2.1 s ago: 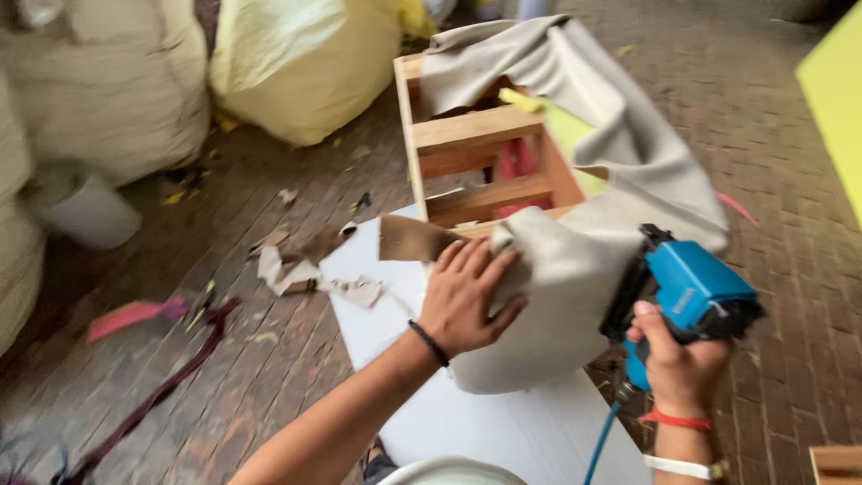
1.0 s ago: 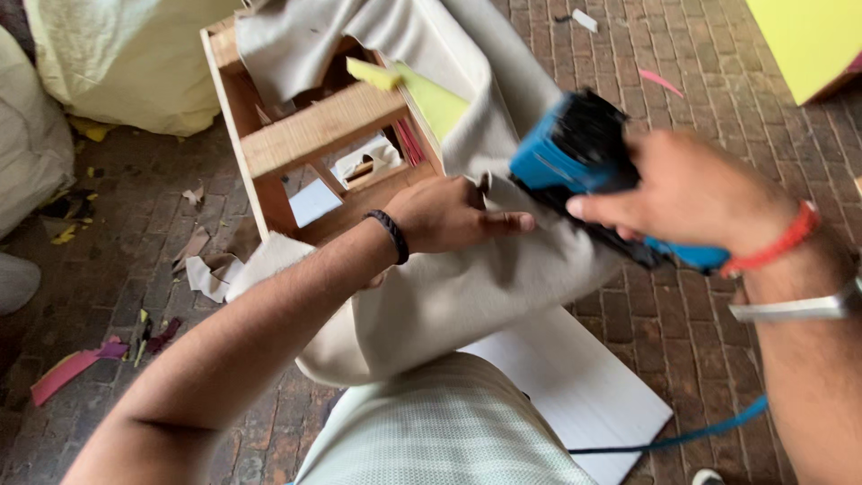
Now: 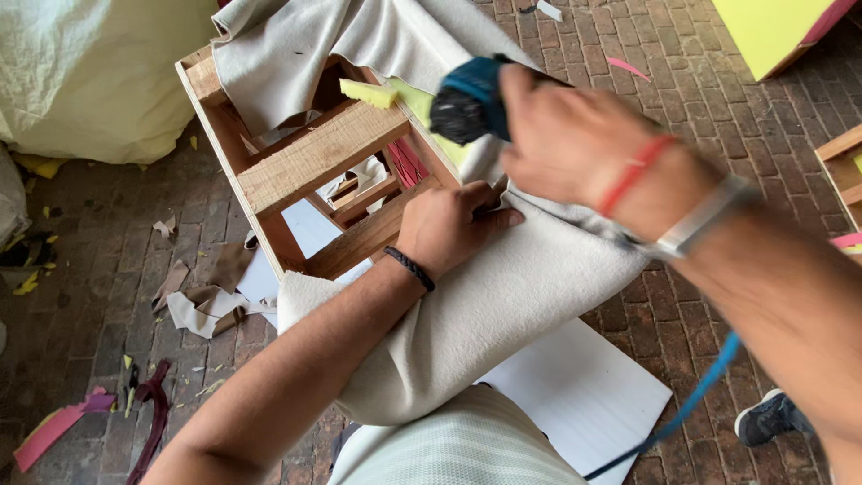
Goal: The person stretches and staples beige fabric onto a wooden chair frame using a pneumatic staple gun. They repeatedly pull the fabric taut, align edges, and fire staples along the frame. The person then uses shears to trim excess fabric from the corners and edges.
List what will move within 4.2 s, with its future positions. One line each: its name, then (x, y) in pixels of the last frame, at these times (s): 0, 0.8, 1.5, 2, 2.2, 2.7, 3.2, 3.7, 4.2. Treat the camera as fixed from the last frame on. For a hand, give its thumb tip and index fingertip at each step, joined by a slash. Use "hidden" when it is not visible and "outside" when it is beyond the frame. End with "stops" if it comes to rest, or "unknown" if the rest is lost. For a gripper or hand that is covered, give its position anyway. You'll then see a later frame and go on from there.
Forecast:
blue pneumatic staple gun: (492, 105) (442, 119) (442, 119) (442, 119) (442, 119) (442, 119) (404, 131) (640, 206) (552, 259)
beige upholstery fabric: (519, 256) (500, 265) (484, 254) (481, 254) (480, 254) (466, 261) (483, 266) (504, 242) (481, 269)
left hand: (518, 222)/(495, 204) (511, 262)/(507, 244) (529, 179)/(510, 179) (528, 183)/(505, 168) (502, 191)/(477, 178) (483, 195)/(479, 171) (495, 201)/(483, 186) (497, 200)/(481, 163) (501, 204)/(475, 183)
right hand: (525, 143)/(538, 99) (509, 298)/(564, 259) (504, 282)/(518, 236) (483, 280)/(491, 259) (487, 285)/(500, 235) (459, 284)/(469, 241) (435, 167)/(442, 93) (611, 259)/(634, 236) (563, 302)/(598, 301)

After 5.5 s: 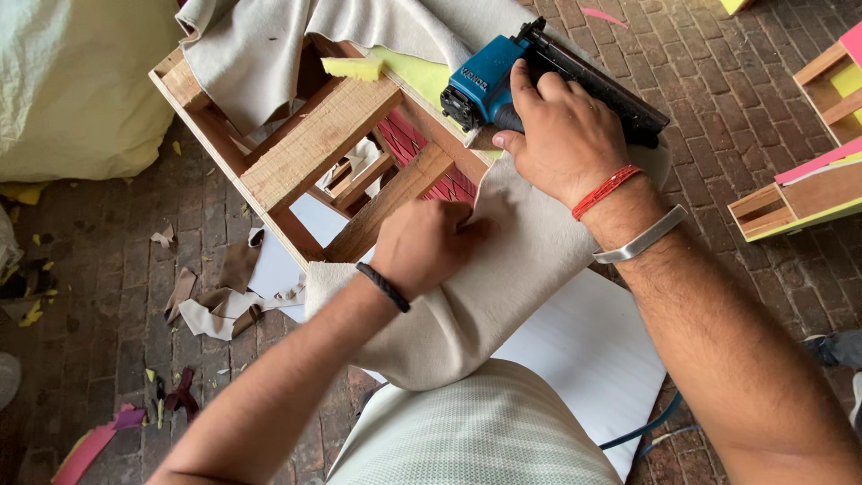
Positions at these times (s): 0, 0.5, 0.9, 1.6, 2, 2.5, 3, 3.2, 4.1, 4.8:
blue pneumatic staple gun: (519, 92) (535, 93) (535, 93) (649, 222) (578, 263) (557, 112) (530, 98) (529, 96) (593, 150) (589, 94)
beige upholstery fabric: (525, 229) (514, 206) (557, 200) (546, 193) (561, 176) (536, 231) (511, 221) (514, 218) (556, 217) (549, 203)
left hand: (495, 223)/(467, 232) (485, 196)/(462, 207) (479, 199)/(465, 205) (505, 202)/(478, 226) (507, 203)/(486, 223) (508, 202)/(483, 214) (439, 246)/(425, 247) (429, 244)/(415, 240) (479, 275)/(464, 276) (484, 239)/(461, 250)
right hand: (496, 143)/(521, 67) (537, 201)/(563, 142) (440, 281)/(489, 198) (637, 273)/(662, 257) (573, 307)/(603, 283) (533, 180)/(567, 98) (512, 169)/(538, 86) (516, 162)/(541, 79) (562, 315)/(620, 264) (539, 177)/(620, 81)

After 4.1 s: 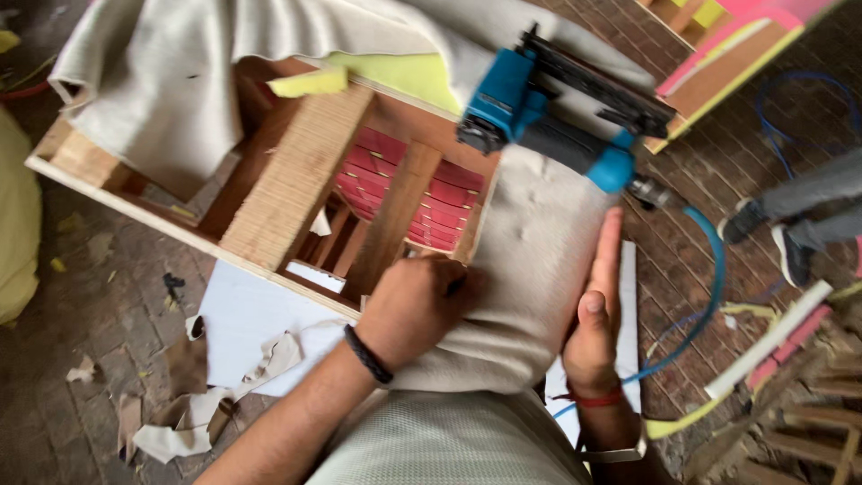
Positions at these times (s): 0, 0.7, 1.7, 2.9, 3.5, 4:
blue pneumatic staple gun: (545, 115) (522, 59) (618, 246) (544, 131) (621, 223) (598, 260)
beige upholstery fabric: (532, 195) (516, 183) (559, 112) (546, 55) (549, 81) (548, 83)
left hand: (476, 284)/(459, 291) (465, 244)/(444, 264) (477, 245)/(456, 267) (393, 269)/(381, 289) (416, 270)/(382, 294) (428, 257)/(398, 272)
right hand: (584, 294)/(610, 219) (498, 161)/(547, 36) (601, 295)/(617, 272) (574, 161)/(574, 129) (610, 276)/(614, 259) (576, 314)/(580, 293)

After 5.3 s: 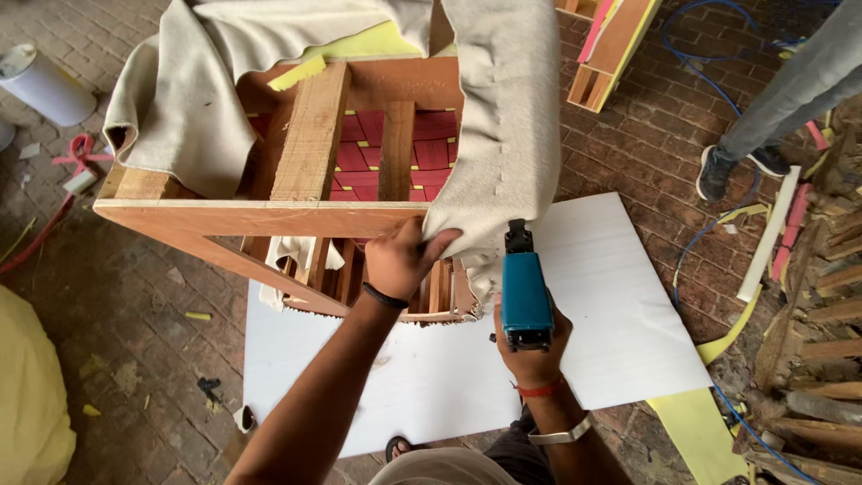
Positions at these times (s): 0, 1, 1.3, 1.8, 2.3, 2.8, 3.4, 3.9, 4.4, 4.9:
blue pneumatic staple gun: (525, 296) (472, 271) (464, 267) (481, 273) (587, 228) (542, 206) (570, 239) (594, 245) (596, 247) (588, 263)
beige upholstery fabric: (505, 81) (464, 57) (475, 57) (485, 56) (487, 32) (511, 60) (518, 36) (518, 36) (536, 68) (493, 54)
wooden chair frame: (330, 175) (330, 175) (330, 175) (330, 175) (330, 175) (394, 229) (437, 202) (437, 202) (437, 202) (410, 191)
small yellow foam strip: (296, 74) (296, 74) (296, 74) (296, 74) (296, 74) (296, 74) (398, 140) (394, 183) (439, 278) (439, 278)
left hand: (459, 233)/(417, 243) (423, 210)/(380, 215) (434, 210)/(390, 217) (448, 213)/(407, 215) (462, 250)/(421, 252) (515, 340)/(476, 339) (394, 151)/(386, 112) (394, 203)/(401, 197) (401, 141)/(426, 105) (339, 99)/(339, 93)
right hand: (498, 297)/(509, 290) (446, 272)/(460, 260) (445, 276)/(471, 239) (458, 282)/(485, 238) (557, 258)/(581, 264) (537, 259)/(529, 182) (576, 287)/(570, 221) (591, 291)/(594, 221) (593, 294)/(599, 229) (582, 307)/(594, 241)

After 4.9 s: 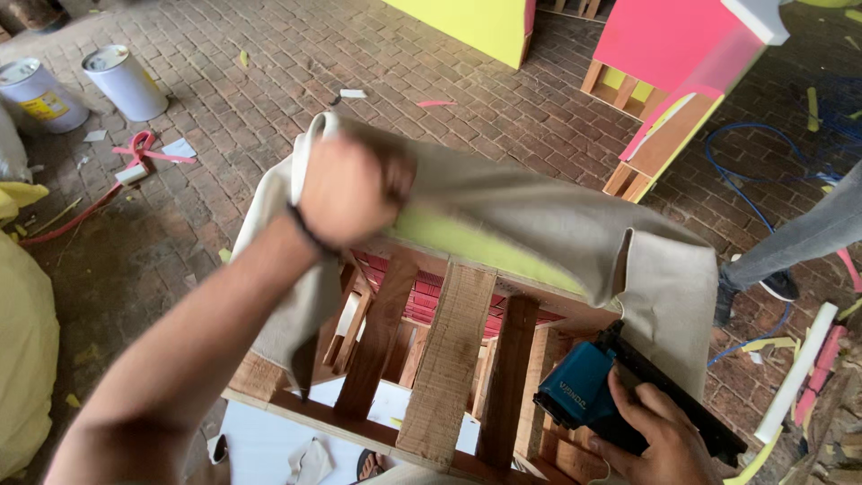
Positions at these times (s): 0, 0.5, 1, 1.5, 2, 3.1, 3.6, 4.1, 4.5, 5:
blue pneumatic staple gun: (603, 393) (578, 376) (660, 362) (691, 241) (690, 250) (655, 225) (647, 239) (651, 231) (723, 297) (659, 294)
beige upholstery fabric: (552, 222) (527, 214) (491, 212) (496, 182) (483, 192) (457, 196) (468, 209) (474, 216) (491, 222) (494, 216)
wooden chair frame: (451, 364) (424, 347) (400, 357) (451, 324) stops
left hand: (394, 198)/(395, 194) (352, 248)/(357, 229) (312, 239)/(305, 208) (524, 282)/(527, 212) (599, 234)/(612, 210) (562, 229)/(596, 222) (558, 297)/(582, 283) (561, 317)/(575, 301) (557, 313)/(574, 310) (559, 335)/(580, 321)
right hand: (590, 439)/(613, 371) (567, 415)/(587, 341) (637, 391)/(649, 368) (618, 260)/(724, 236) (632, 263)/(731, 243) (610, 225)/(633, 205) (627, 226)/(629, 213) (605, 244)/(639, 209) (702, 325)/(709, 323) (660, 335)/(694, 339)

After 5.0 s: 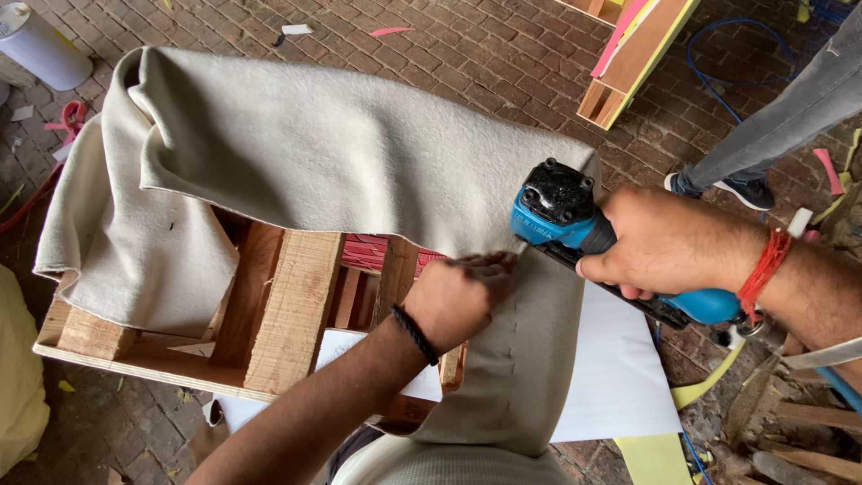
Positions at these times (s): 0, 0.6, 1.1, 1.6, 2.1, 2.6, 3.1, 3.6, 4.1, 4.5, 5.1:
blue pneumatic staple gun: (579, 229) (598, 241) (650, 279) (634, 280) (625, 282) (638, 284) (453, 304) (431, 313) (369, 303) (339, 300) (339, 300)
beige upholstery fabric: (404, 162) (429, 153) (437, 153) (416, 144) (403, 142) (411, 148) (435, 158) (457, 159) (417, 144) (376, 131) (350, 156)
wooden chair frame: (296, 317) (296, 317) (296, 317) (296, 317) (296, 317) (296, 317) (348, 305) (412, 286) (375, 267) stops
left hand: (488, 281)/(510, 263) (506, 278)/(522, 267) (516, 277)/(529, 266) (623, 139)/(621, 98) (528, 222)/(543, 153) (328, 228)/(366, 158) (324, 204)/(355, 188) (324, 209)/(360, 191) (269, 183)/(286, 177) (246, 188)/(249, 191) (385, 58)/(405, 52)
right hand: (580, 272)/(613, 273) (589, 276)/(616, 282) (630, 312)/(621, 295) (616, 313)/(601, 287) (608, 312)/(595, 284) (628, 325)/(648, 312) (456, 363)/(474, 300) (433, 365)/(428, 306) (388, 356)/(384, 302) (419, 192)/(386, 166) (346, 229)/(329, 209)

